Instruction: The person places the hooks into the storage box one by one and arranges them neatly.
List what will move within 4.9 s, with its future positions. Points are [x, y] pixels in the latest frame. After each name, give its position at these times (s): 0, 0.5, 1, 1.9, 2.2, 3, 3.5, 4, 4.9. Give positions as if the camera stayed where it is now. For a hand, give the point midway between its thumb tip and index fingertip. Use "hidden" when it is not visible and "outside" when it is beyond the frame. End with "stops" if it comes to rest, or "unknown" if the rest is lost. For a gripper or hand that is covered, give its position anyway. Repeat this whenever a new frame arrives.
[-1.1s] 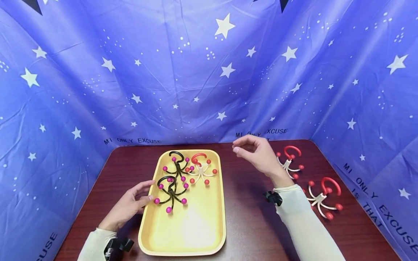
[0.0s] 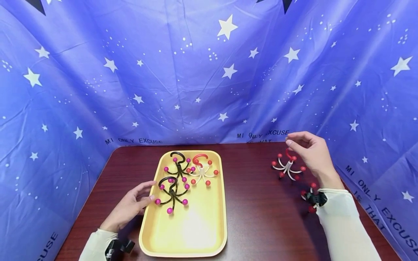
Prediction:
red and white claw hook: [288, 165] [288, 165] [288, 165] [287, 165] [287, 164] [283, 159] [275, 159] [265, 161] [237, 172]
right hand: [290, 140] [301, 143] [299, 148] [302, 148] [301, 146] [298, 139] [290, 138] [276, 140] [243, 152]

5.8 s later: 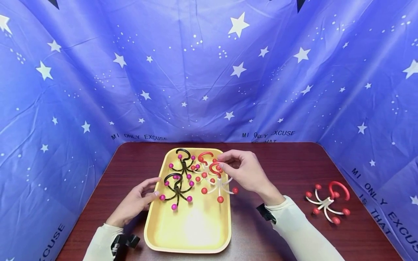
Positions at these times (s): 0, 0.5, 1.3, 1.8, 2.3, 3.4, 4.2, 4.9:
red and white claw hook: [219, 183] [211, 188] [207, 189] stops
right hand: [220, 164] [211, 169] [209, 173] [210, 176] [210, 175] [221, 166] [236, 163] [269, 159]

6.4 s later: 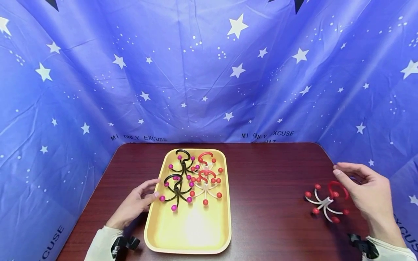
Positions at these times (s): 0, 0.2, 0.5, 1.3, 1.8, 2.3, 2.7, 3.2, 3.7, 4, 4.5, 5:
red and white claw hook: [327, 201] [327, 201] [327, 201] [327, 201] [325, 201] [323, 196] [321, 192] [310, 185] [295, 186] [290, 184] [271, 183] [252, 184]
right hand: [341, 169] [349, 173] [350, 181] [343, 188] [344, 185] [343, 179] [341, 174] [330, 167] [314, 167] [308, 164] [285, 163] [262, 164]

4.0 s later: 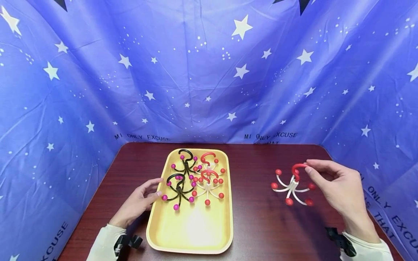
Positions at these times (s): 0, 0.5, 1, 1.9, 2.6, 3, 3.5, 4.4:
red and white claw hook: [293, 185] [274, 184] [255, 184] [226, 193] [202, 199] [192, 207] [182, 215] [177, 222]
right hand: [311, 166] [288, 164] [264, 165] [228, 173] [201, 181] [189, 188] [176, 197] [169, 208]

